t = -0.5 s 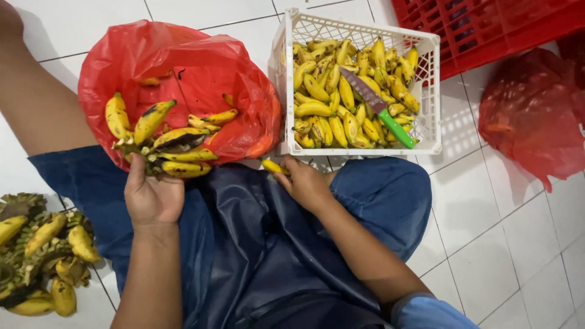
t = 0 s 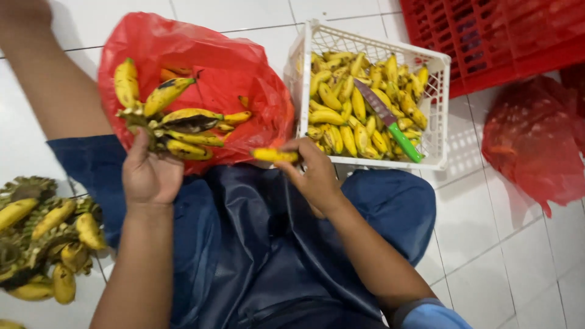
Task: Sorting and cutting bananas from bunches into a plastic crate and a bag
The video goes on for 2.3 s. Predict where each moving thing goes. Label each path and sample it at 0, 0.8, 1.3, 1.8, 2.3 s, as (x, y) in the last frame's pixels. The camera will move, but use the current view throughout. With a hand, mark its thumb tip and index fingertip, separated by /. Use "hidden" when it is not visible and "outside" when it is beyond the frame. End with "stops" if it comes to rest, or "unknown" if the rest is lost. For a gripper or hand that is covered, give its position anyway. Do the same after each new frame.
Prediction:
bunch of yellow bananas: (160, 117) (155, 115) (155, 116) (151, 115) (147, 115)
left hand: (136, 129)/(153, 106) (161, 133)/(129, 111) (162, 132)/(136, 122) (159, 128)/(129, 120) (157, 133)/(131, 118)
right hand: (274, 163)/(279, 147) (196, 138)/(197, 126) (193, 139)/(197, 121) (199, 136)/(197, 129) (192, 140)/(192, 120)

